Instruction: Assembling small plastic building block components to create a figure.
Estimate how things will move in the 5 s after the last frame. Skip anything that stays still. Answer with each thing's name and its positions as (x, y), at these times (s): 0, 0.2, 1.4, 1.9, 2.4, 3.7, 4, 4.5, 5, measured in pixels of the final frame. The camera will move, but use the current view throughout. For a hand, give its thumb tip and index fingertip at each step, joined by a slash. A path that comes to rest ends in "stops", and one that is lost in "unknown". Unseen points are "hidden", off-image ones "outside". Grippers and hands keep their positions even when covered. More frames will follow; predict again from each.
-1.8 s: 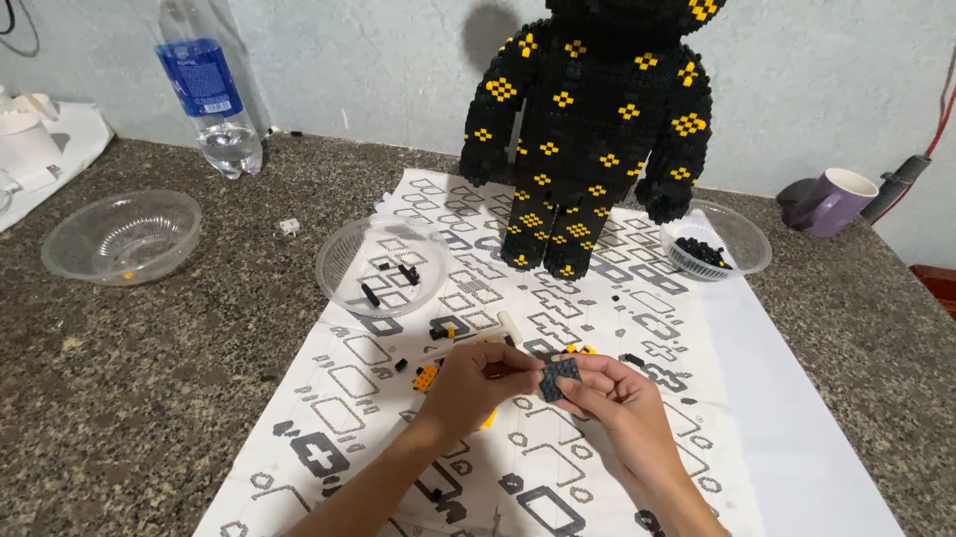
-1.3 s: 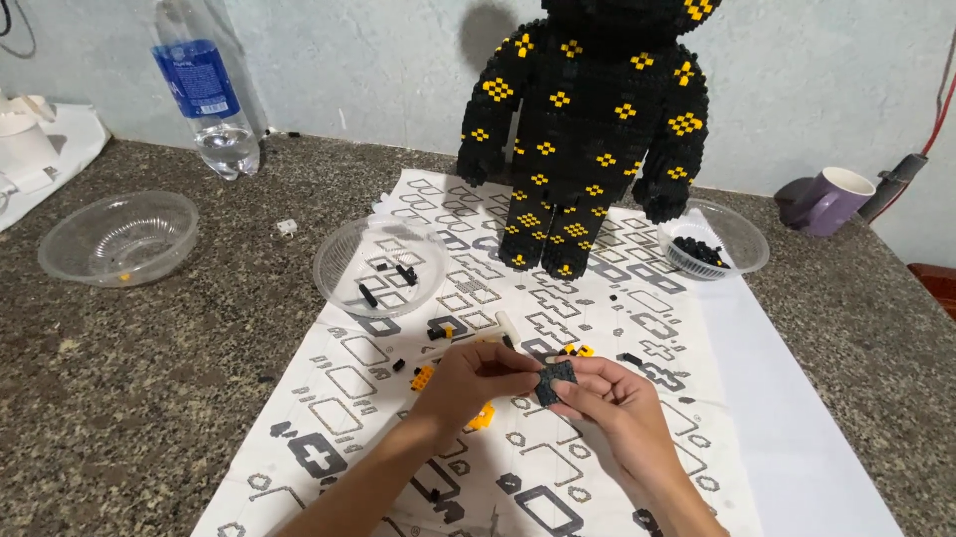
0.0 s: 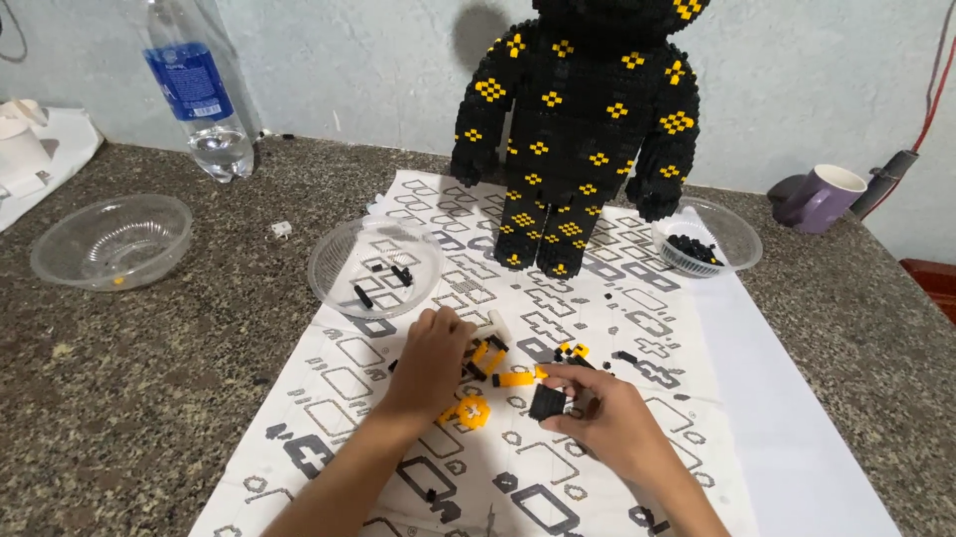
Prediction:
small white plastic hammer: (494, 327) (500, 335) (539, 392) (548, 387) (536, 406) (539, 393) (541, 393) (550, 389) (553, 387)
left hand: (439, 350)/(469, 328) (482, 332)/(490, 334) (512, 389)/(514, 387) (522, 390)/(522, 383) (516, 406)/(516, 406) (516, 390)/(518, 389) (519, 394)/(518, 391) (524, 393)/(528, 387) (527, 388)/(526, 393)

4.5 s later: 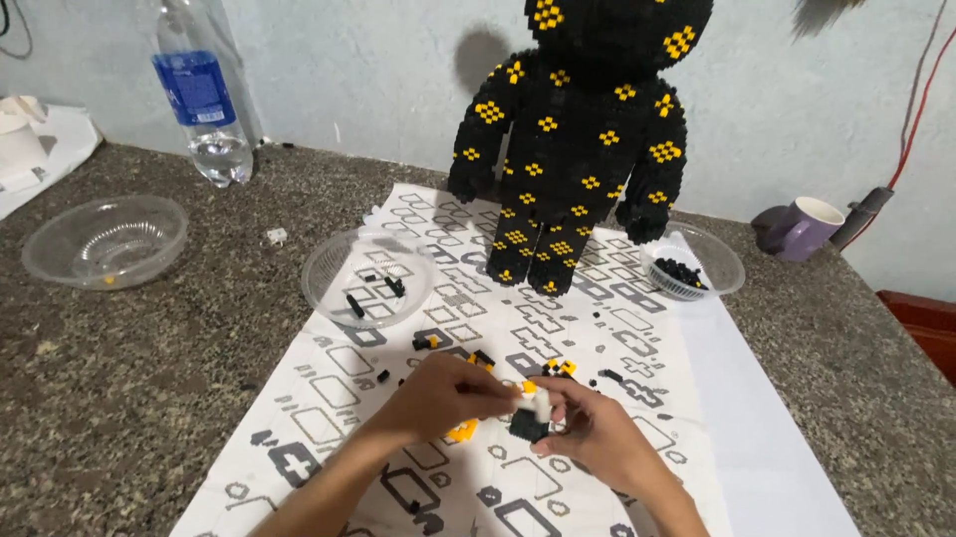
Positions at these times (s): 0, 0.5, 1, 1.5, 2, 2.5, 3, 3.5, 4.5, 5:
black building block assembly: (529, 427) (530, 426) (546, 417) (591, 365) (592, 362) (595, 358) (595, 360) (588, 364) (567, 375) (549, 387)
small white plastic hammer: (539, 404) (543, 402) (472, 316) stops
left hand: (514, 407)/(518, 401) (517, 403)/(516, 407) (423, 343)/(464, 320) (429, 340)/(452, 333) (437, 380)/(453, 359) (440, 362)/(455, 357) (440, 371)/(441, 375) (442, 354)/(453, 350) (427, 355)/(442, 357) (494, 368)/(504, 356)
right hand: (532, 450)/(528, 385) (536, 451)/(530, 387) (536, 434)/(526, 399) (607, 367)/(600, 353) (610, 365)/(603, 348) (606, 368)/(607, 344) (605, 372)/(615, 356) (591, 373)/(601, 358) (575, 382)/(580, 364) (552, 393)/(548, 362)

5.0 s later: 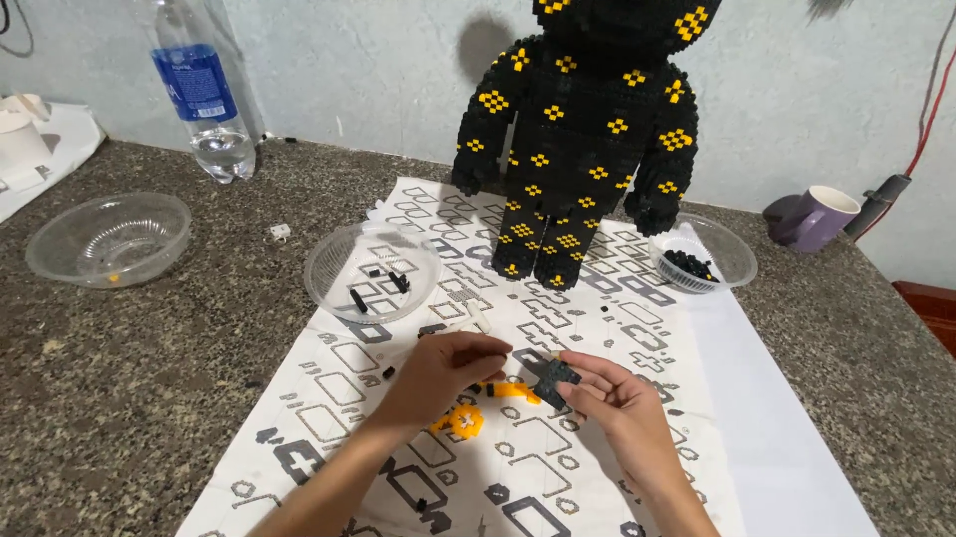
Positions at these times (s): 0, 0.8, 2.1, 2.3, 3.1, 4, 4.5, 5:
left hand: (500, 362)/(510, 350) (527, 380)/(532, 371) (522, 376)/(527, 367) (522, 375)/(526, 367) (522, 378)/(526, 372) (522, 376)/(526, 367) (481, 342)/(485, 333) (411, 353)/(434, 349)
right hand: (559, 388)/(555, 356) (559, 384)/(558, 363) (549, 393)/(558, 383) (549, 392)/(561, 386) (551, 397)/(564, 388) (543, 399)/(541, 367) (551, 393)/(550, 367) (555, 391)/(557, 368)

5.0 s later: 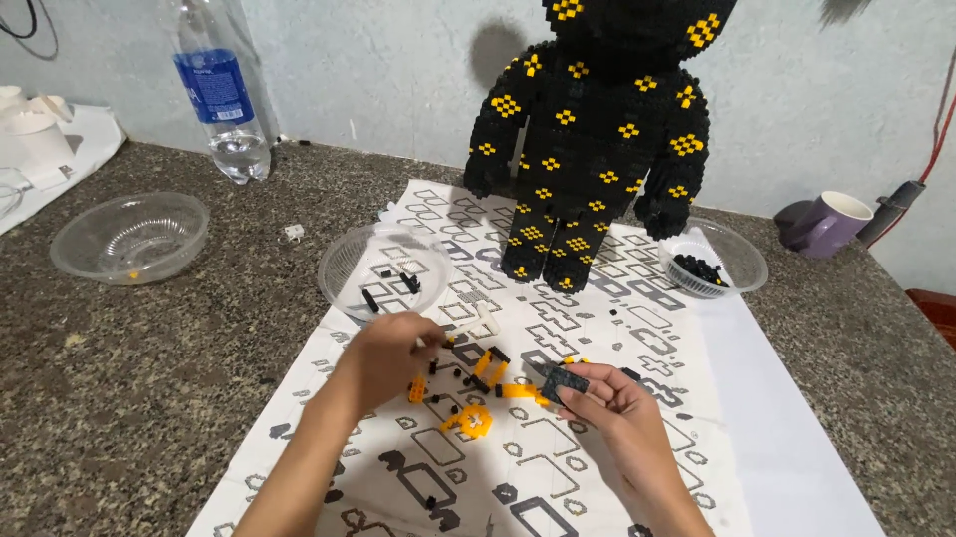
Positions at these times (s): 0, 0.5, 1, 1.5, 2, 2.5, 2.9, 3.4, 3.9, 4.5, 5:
left hand: (419, 354)/(443, 349) (430, 340)/(448, 344) (505, 352)/(509, 346) (536, 380)/(538, 369) (539, 382)/(537, 372) (537, 382)/(536, 374) (538, 382)/(537, 375) (537, 384)/(534, 376) (539, 385)/(535, 376) (539, 383)/(536, 373) (536, 384)/(540, 369)

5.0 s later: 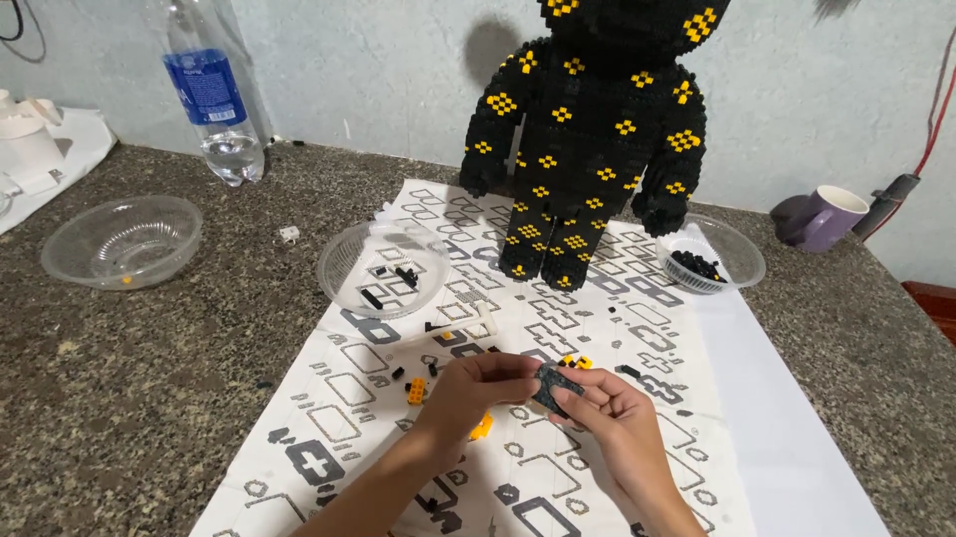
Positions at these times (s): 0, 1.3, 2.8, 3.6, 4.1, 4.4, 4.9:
black building block assembly: (556, 388) (543, 419) stops
small white plastic hammer: (485, 318) (485, 318) (526, 405) (553, 395) (530, 409) (545, 417) (535, 402)
left hand: (537, 383)/(540, 368) (464, 347)/(465, 334) (512, 396)/(501, 410) (531, 390)/(516, 407) (515, 402)/(502, 413) (526, 412)/(494, 423) (521, 400)/(500, 411)
right hand: (557, 394)/(555, 376) (543, 420)/(534, 406) (553, 442)/(547, 405) (550, 440)/(546, 403) (551, 442)/(546, 402) (550, 446)/(543, 403) (551, 440)/(556, 400)

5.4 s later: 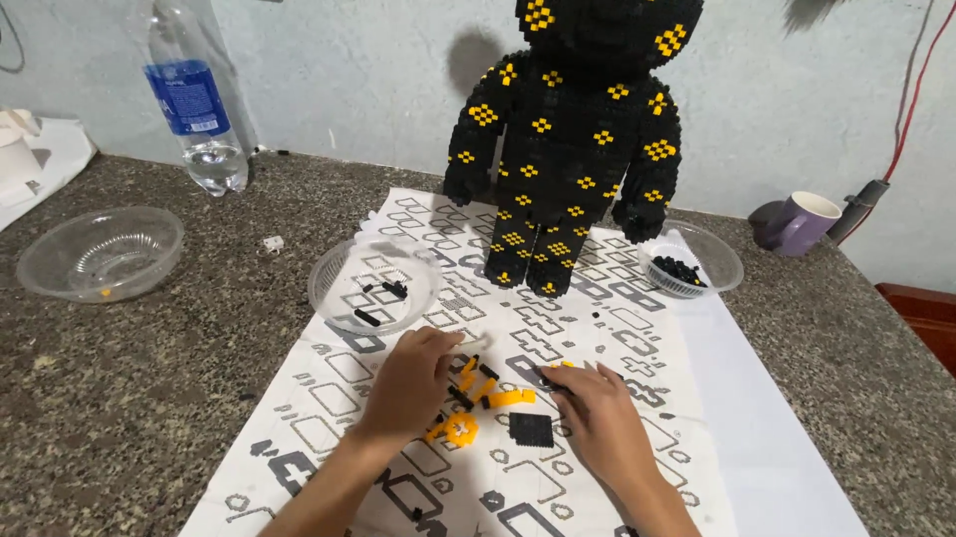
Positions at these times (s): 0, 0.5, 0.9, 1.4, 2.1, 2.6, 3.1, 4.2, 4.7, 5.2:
black building block assembly: (530, 430) (530, 430) (530, 430) (532, 429) (526, 435) (524, 435) (530, 434) (539, 394) stops
left hand: (442, 353)/(460, 336) (471, 365)/(482, 349) (533, 409)/(531, 394) (506, 373)/(509, 366) (507, 378)/(509, 373) (507, 377)/(510, 371) (502, 377)/(506, 372) (519, 380)/(524, 373) stops
right hand: (557, 395)/(543, 373) (553, 395)/(543, 385) (538, 393)/(541, 365) (537, 424)/(530, 398) (531, 424)/(518, 401) (537, 426)/(521, 409) (523, 449)/(524, 416) (547, 395)/(542, 386) (543, 398)/(535, 393) (539, 397)/(530, 394)

